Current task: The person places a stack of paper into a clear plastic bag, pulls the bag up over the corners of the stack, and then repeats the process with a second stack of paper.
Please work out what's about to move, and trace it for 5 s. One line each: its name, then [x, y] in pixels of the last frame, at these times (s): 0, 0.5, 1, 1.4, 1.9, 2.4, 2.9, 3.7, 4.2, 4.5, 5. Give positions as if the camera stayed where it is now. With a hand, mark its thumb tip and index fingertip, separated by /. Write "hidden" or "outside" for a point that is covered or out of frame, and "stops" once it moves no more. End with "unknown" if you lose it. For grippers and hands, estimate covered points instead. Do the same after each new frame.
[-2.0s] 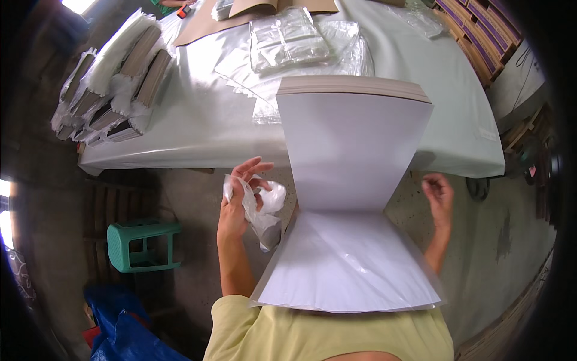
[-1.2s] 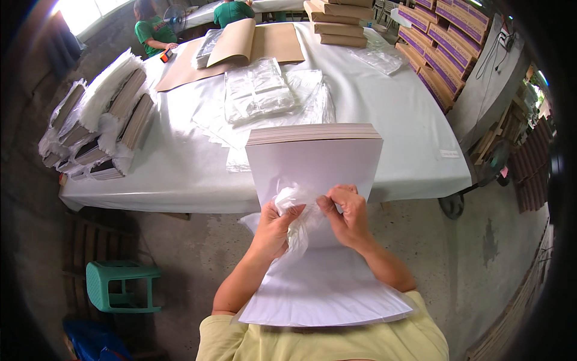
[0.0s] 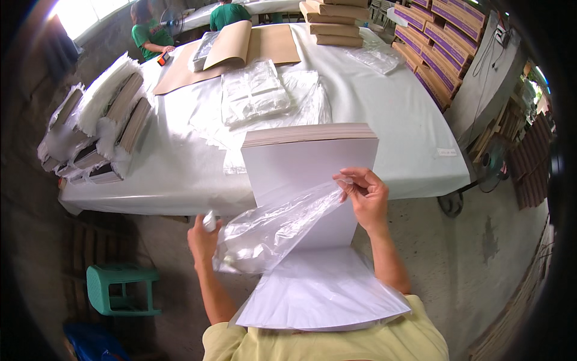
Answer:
bunch of clear plastic bags: [225, 248] [266, 220] [279, 236] [247, 244] [253, 237] hidden hidden [238, 257] [247, 238] [236, 214] [247, 203]
clear plastic bag: [284, 224] [292, 214] [410, 223] [430, 242] [427, 252] [404, 258] [449, 251] [290, 242] [309, 217] [320, 187] [324, 167]
black and white paper sheet: [311, 185] [311, 185] [311, 185] [311, 185] [311, 185] [311, 185] [311, 185] [311, 185] [311, 185] [311, 185] [313, 202]
left hand: [219, 222]/[205, 218] [322, 209]/[308, 171] [289, 276]/[298, 262] [244, 261]/[258, 228] [268, 252]/[282, 222] [235, 233]/[248, 198] [286, 266]/[294, 234] [237, 231]/[228, 217] [259, 212]/[251, 200] [259, 192]/[247, 178] [242, 185]/[241, 160]
right hand: [341, 180]/[342, 172] [334, 192]/[330, 189] [388, 161]/[387, 162] [395, 177]/[383, 174] [374, 193]/[361, 186] [346, 226]/[333, 210] [380, 185]/[383, 171] [364, 228]/[358, 207] [373, 196]/[372, 189] [380, 169]/[389, 165] [383, 170]/[381, 144]

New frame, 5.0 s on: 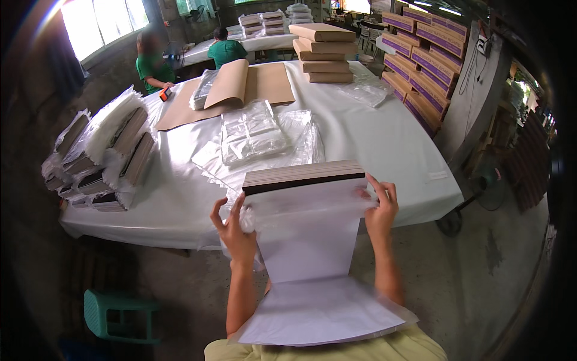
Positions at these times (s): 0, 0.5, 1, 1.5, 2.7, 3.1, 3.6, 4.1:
bunch of clear plastic bags: [248, 236] [245, 256] [249, 284] [250, 294] [245, 297] [245, 289] [264, 226] [316, 187]
clear plastic bag: [308, 203] [292, 227] [304, 251] [318, 279] [319, 325] [320, 308] stops
black and white paper sheet: [308, 235] [301, 248] [308, 260] [316, 284] [313, 324] [318, 309] stops
left hand: [243, 220]/[243, 197] [246, 226]/[246, 211] [244, 249]/[253, 240] [270, 273]/[271, 266] [266, 276]/[261, 270] [230, 269]/[228, 259] [279, 119]/[305, 115] [313, 100]/[321, 106]
right hand: [374, 201]/[370, 177] [390, 206]/[388, 198] [392, 233]/[381, 232] [360, 268]/[354, 270] [347, 276]/[349, 273] [367, 257]/[371, 250] [303, 199]/[305, 143] [313, 100]/[314, 106]

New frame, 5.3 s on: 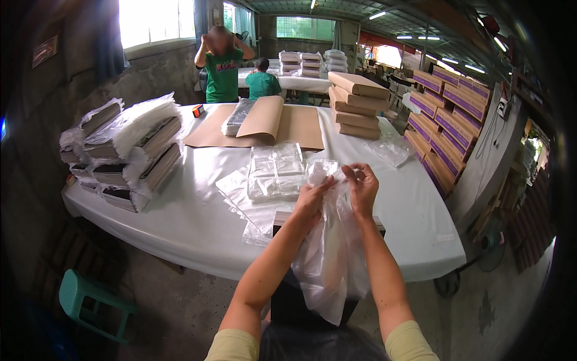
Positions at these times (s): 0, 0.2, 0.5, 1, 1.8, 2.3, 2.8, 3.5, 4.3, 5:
bunch of clear plastic bags: [325, 244] [324, 245] [321, 245] [322, 245] [313, 243] [229, 304] [299, 284] hidden hidden hidden
clear plastic bag: hidden hidden [345, 233] [346, 233] [342, 240] [334, 262] [367, 258] [343, 263] [321, 270] [306, 291]
left hand: [333, 178]/[335, 179] [327, 176]/[329, 176] [318, 170]/[318, 174] [332, 179]/[338, 183] [333, 205]/[322, 202] [233, 262]/[220, 255] [362, 258]/[355, 239] [277, 283]/[288, 255] [286, 272]/[291, 251] [287, 280]/[289, 262]
right hand: [342, 171]/[347, 165] [339, 168]/[341, 164] [346, 166]/[342, 168] [352, 165]/[349, 158] [348, 169]/[346, 163] [359, 190]/[358, 192] [366, 189]/[367, 204] [394, 180]/[380, 194] [368, 252]/[353, 247] [333, 301]/[325, 289]

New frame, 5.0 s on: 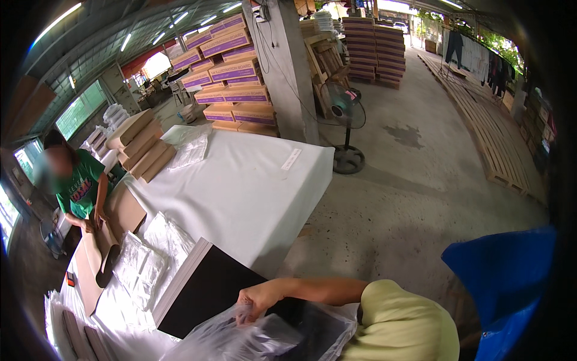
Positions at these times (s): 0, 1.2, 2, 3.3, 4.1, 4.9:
clear plastic bag: [230, 338] [225, 341] [192, 314] outside outside [284, 352]
black and white paper sheet: [221, 293] [221, 293] [225, 316] [182, 355] outside [290, 351]
left hand: [211, 347]/[202, 331] outside/[210, 351] [174, 347]/[153, 332] outside outside [259, 360]/[255, 355]
right hand: [249, 328]/[236, 326] [274, 308]/[247, 288] [230, 260]/[216, 241] [266, 279]/[270, 270] [324, 296]/[314, 278] [318, 289]/[309, 283]

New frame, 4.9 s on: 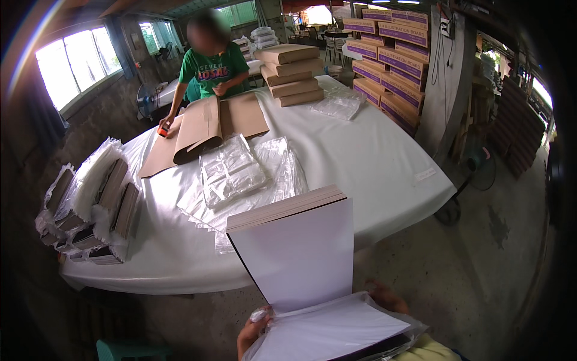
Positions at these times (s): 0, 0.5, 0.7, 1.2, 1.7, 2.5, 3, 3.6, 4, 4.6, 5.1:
bunch of clear plastic bags: [258, 317] [264, 311] [258, 324] [259, 324] [260, 325] [244, 322] [238, 300] [270, 287] [275, 292] stops
clear plastic bag: [325, 329] [332, 331] [331, 330] [330, 329] [329, 332] [318, 347] stops
black and white paper sheet: [323, 331] [328, 332] [327, 330] [326, 329] [327, 332] [316, 348] stops
left hand: [270, 317]/[270, 310] [269, 312]/[267, 311] [269, 307]/[266, 305] [270, 304]/[265, 299] [265, 307]/[259, 301] [213, 305]/[211, 302] [260, 283]/[248, 230] [280, 268]/[283, 258] [286, 270]/[283, 266] [255, 263]/[274, 269] [298, 278]/[294, 271]
right hand: [368, 296]/[364, 285] [356, 295]/[353, 287] [352, 297]/[351, 286] [347, 294]/[350, 279] [358, 281]/[363, 271] [401, 258]/[406, 247] [322, 276]/[324, 252] [292, 271]/[295, 248] [296, 262]/[295, 245] [300, 264]/[303, 233] [301, 267]/[305, 260]

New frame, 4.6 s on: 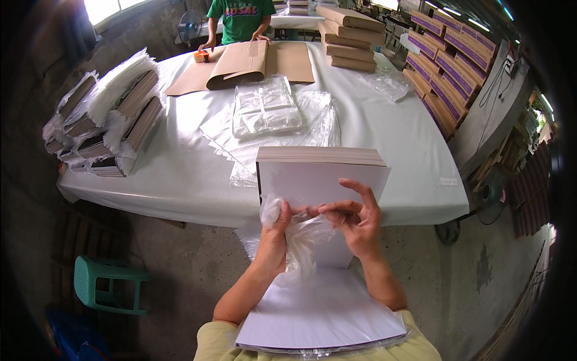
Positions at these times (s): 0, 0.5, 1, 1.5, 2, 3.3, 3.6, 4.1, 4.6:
bunch of clear plastic bags: [290, 236] [291, 239] [282, 249] [207, 258] [274, 231] [235, 254] [243, 266] [230, 256] [241, 262]
clear plastic bag: [316, 227] [323, 234] [309, 249] [302, 236] [330, 231] [290, 249] [318, 245] [298, 248] [312, 239]
left hand: [282, 200]/[298, 213] [321, 230]/[318, 221] [270, 201]/[278, 207] [169, 222]/[159, 227] [325, 235]/[321, 216] [198, 276]/[228, 195] [248, 289]/[266, 253] [224, 230]/[240, 225] [254, 270]/[259, 239]
right hand: [329, 215]/[342, 183] [329, 218]/[335, 213] [339, 217]/[335, 214] [364, 200]/[362, 199] [351, 209]/[355, 207] [335, 249]/[330, 242] [384, 201]/[376, 204] [358, 249]/[351, 232] [387, 210]/[371, 206]

